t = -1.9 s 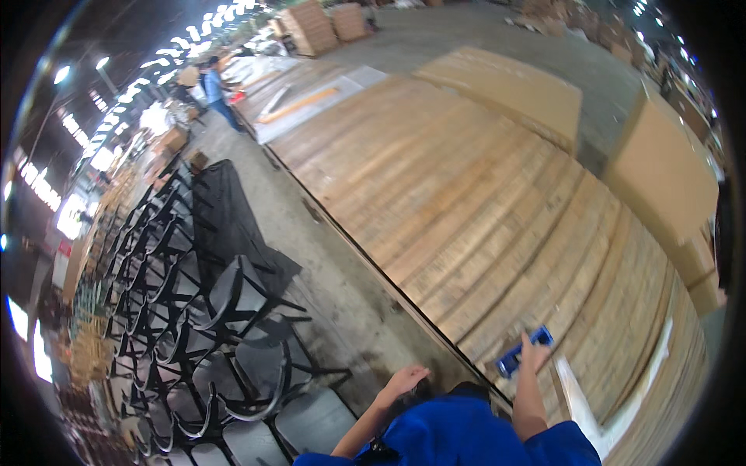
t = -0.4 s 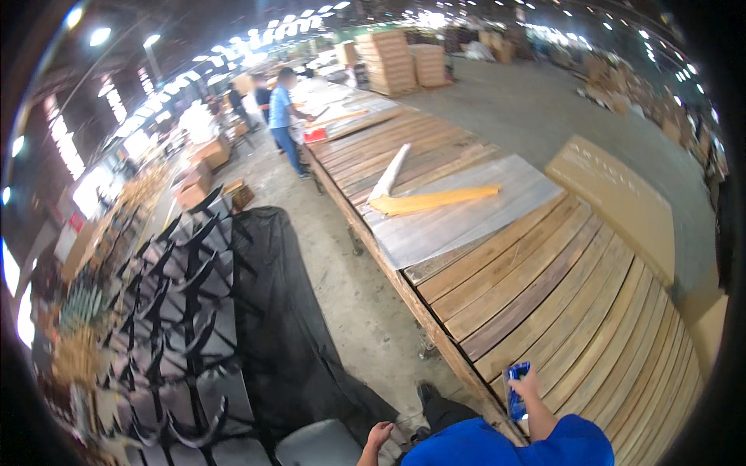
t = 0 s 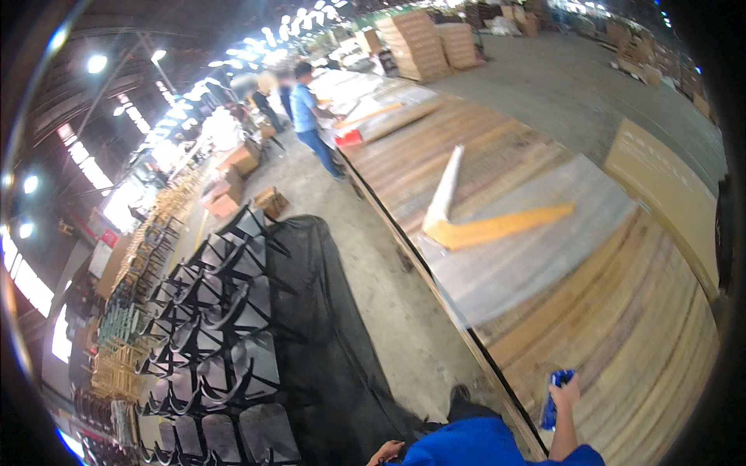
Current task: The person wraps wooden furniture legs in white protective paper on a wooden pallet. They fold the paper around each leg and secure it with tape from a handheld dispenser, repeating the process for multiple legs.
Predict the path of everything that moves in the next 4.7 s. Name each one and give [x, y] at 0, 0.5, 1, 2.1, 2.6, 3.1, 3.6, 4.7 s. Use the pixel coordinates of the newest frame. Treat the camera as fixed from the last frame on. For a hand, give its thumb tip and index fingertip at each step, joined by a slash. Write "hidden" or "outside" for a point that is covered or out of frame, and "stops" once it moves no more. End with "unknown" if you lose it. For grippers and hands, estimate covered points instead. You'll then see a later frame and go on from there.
blue tape dispenser: [556, 398] [556, 353] stops
V-shaped wooden furniture leg: [484, 231] [484, 231] [484, 231] [491, 230] [528, 216] [533, 212] stops
white protective wrapping sheet: [525, 242] [525, 242] [525, 242] [525, 242] [525, 242] [525, 242] [528, 247] [551, 222]
left hand: [404, 437]/[403, 438] [414, 323]/[413, 325] [403, 255]/[403, 258] [449, 204]/[436, 197] [477, 199]/[467, 196] [438, 239]/[441, 231] [426, 242]/[427, 247] [507, 238]/[519, 233]
right hand: [551, 386]/[574, 372] [550, 341]/[574, 330] [440, 292]/[447, 293] [483, 231]/[497, 247] [530, 216]/[548, 222] [508, 267]/[525, 285] [472, 313]/[471, 326] [553, 233]/[552, 240]

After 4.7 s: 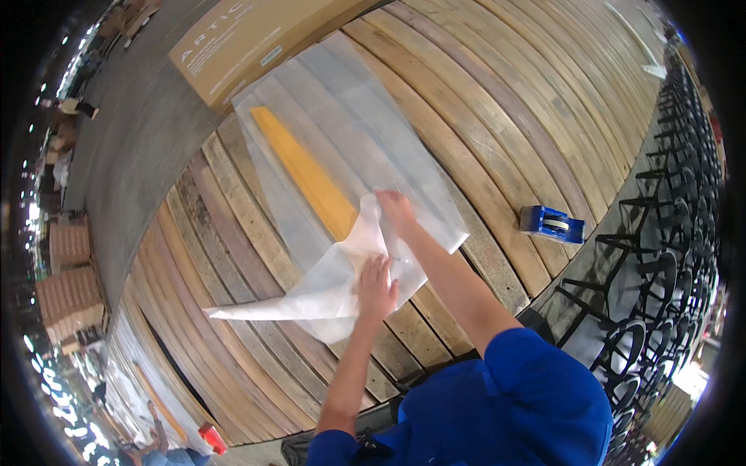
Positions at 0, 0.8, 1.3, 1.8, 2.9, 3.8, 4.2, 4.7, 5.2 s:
V-shaped wooden furniture leg: [342, 219] [342, 219] [342, 219] [342, 219] [342, 219] [320, 259] [332, 351] [291, 367] [293, 414]
white protective wrapping sheet: [344, 186] [343, 183] [315, 187] [311, 213] [336, 193] [389, 102] [400, 68] [298, 131] [346, 175]
left hand: [394, 281]/[387, 260] [387, 255]/[384, 240] [374, 267]/[371, 246] [410, 281]/[403, 266] [354, 229]/[327, 215] [356, 298]/[339, 258] [349, 391]/[347, 355] [344, 417]/[344, 382] [320, 427]/[298, 398]
right hand: [382, 197]/[386, 196] [436, 244]/[445, 241] [390, 305]/[382, 293] [389, 314]/[382, 305] [379, 292]/[383, 283] [312, 289]/[328, 269] [276, 267]/[265, 251] [87, 259]/[96, 232] unknown

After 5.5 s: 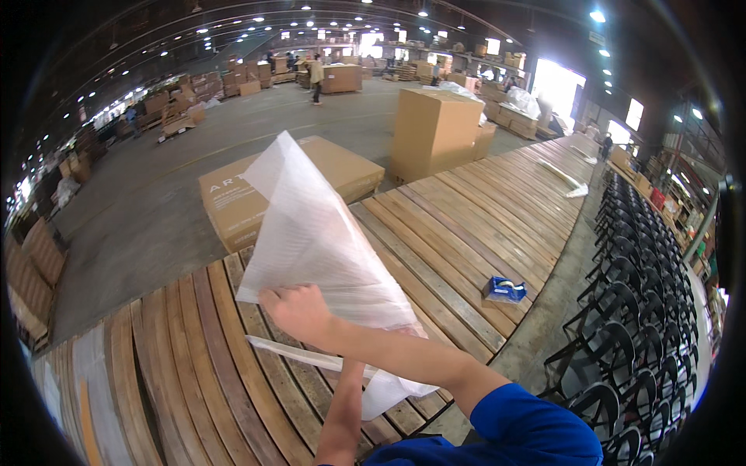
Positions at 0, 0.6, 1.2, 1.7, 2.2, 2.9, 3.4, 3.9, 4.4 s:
blue tape dispenser: [506, 290] [506, 290] [506, 290] [506, 290] [506, 290] [511, 289] [469, 319] [460, 314] [460, 314]
V-shaped wooden furniture leg: [379, 303] [377, 309] [349, 351] [399, 379] [401, 349] [464, 317] [453, 327] [385, 311] [375, 297]
white protective wrapping sheet: [326, 256] [322, 276] [290, 297] [321, 344] [377, 336] [469, 319] [458, 328] [348, 282] [344, 263]
left hand: [383, 325]/[369, 319] [345, 320]/[353, 308] [320, 348]/[323, 328] [315, 358]/[295, 323] [319, 303]/[294, 276] [385, 209]/[365, 202] [344, 244]/[330, 234] [325, 277]/[319, 258] [347, 275]/[326, 252]
right hand: [276, 306]/[271, 298] [386, 252]/[381, 252] [322, 268]/[311, 274] [342, 378]/[342, 368] [342, 354]/[338, 344] [495, 287]/[498, 280] [462, 314]/[473, 319] [465, 340]/[468, 345] [469, 337]/[468, 341]

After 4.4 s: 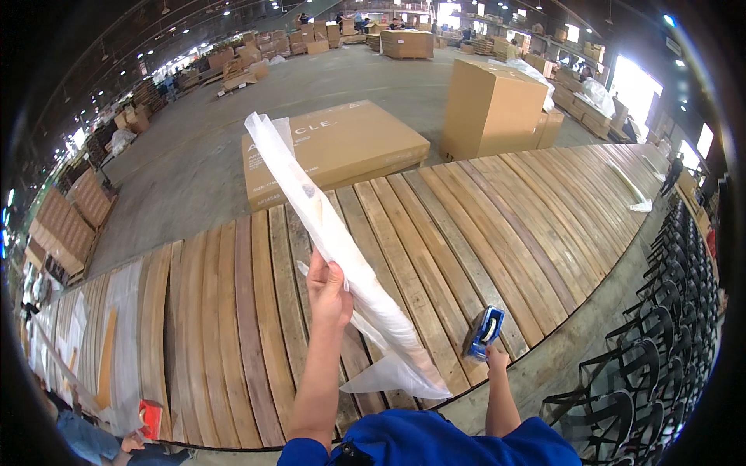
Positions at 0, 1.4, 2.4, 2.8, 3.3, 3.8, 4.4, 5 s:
V-shaped wooden furniture leg: [367, 294] [347, 278] [347, 298] [376, 291] [394, 275] [400, 293] [396, 319] [394, 327]
white protective wrapping sheet: [340, 250] [308, 241] [328, 237] [325, 241] [357, 247] [399, 273] [397, 303] [395, 310]
left hand: [336, 265]/[328, 235] [317, 263]/[310, 239] [327, 274]/[316, 246] [322, 269]/[325, 253] [387, 342]/[385, 339] [380, 350]/[375, 350] [369, 361]/[367, 358] [376, 360]/[374, 358]
right hand: [488, 347]/[486, 351] [384, 335]/[382, 340] [363, 320]/[387, 338] [399, 324]/[416, 303] [401, 301]/[415, 293] [398, 289]/[403, 293] [408, 325]/[414, 323] [382, 375]/[380, 366]

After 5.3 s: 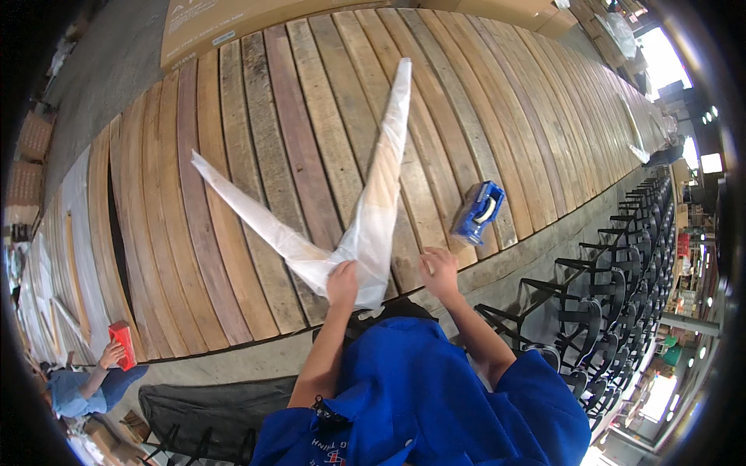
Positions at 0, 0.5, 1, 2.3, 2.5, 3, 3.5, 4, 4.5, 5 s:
blue tape dispenser: [480, 212] [480, 212] [480, 212] [480, 212] [480, 212] [481, 208] [450, 237] [255, 325] [212, 307] [193, 320]
left hand: [354, 271]/[354, 262] [346, 284]/[346, 264] [345, 290]/[350, 272] [354, 301]/[358, 283] [340, 314]/[342, 304] [327, 365]/[327, 361] [336, 380]/[327, 373] [279, 403]/[277, 398] [278, 411]/[283, 409] [169, 411]/[172, 410]
right hand: [421, 265]/[422, 257] [470, 225]/[466, 230] [463, 246]/[459, 249] [352, 261]/[372, 268] [373, 274]/[390, 281] [475, 210]/[494, 210] [444, 235]/[465, 218] [260, 323]/[260, 287] [214, 301]/[217, 266] [133, 353]/[136, 344]

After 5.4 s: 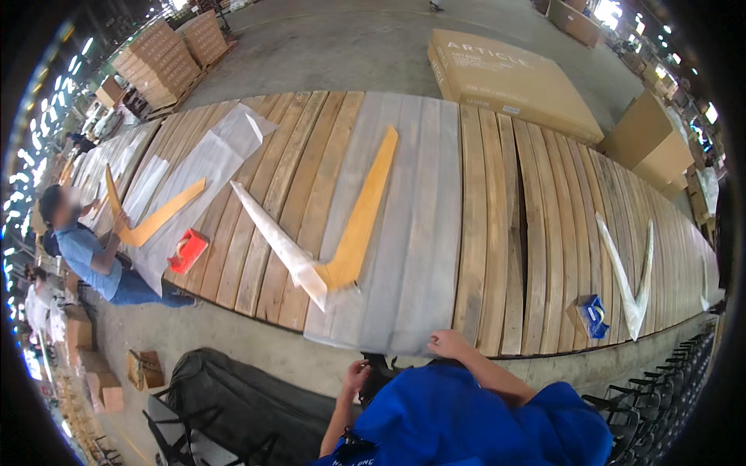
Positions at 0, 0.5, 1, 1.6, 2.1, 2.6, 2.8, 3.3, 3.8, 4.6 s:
V-shaped wooden furniture leg: [354, 242] [353, 247] [360, 240] [385, 196] [385, 192] [390, 187] stops
white protective wrapping sheet: [390, 227] [390, 227] [390, 227] [390, 227] [378, 215] [379, 198] [373, 197] [372, 196] [381, 188] [359, 184]
left hand: [367, 367]/[366, 364] [282, 258]/[271, 261] [285, 247]/[273, 251] [313, 217]/[310, 217] [346, 280]/[337, 264] [349, 234]/[349, 232] [332, 180]/[330, 180] [329, 189]/[328, 184] [387, 225]/[395, 211] [358, 252]/[359, 245]
right hand: [426, 345]/[429, 338] [351, 247]/[380, 241] [354, 222]/[380, 216] [373, 172]/[395, 163] [380, 191]/[388, 182] [342, 291]/[340, 275] [334, 246]/[332, 230] [404, 205]/[407, 193] [432, 197]/[451, 189] [359, 220]/[362, 213]

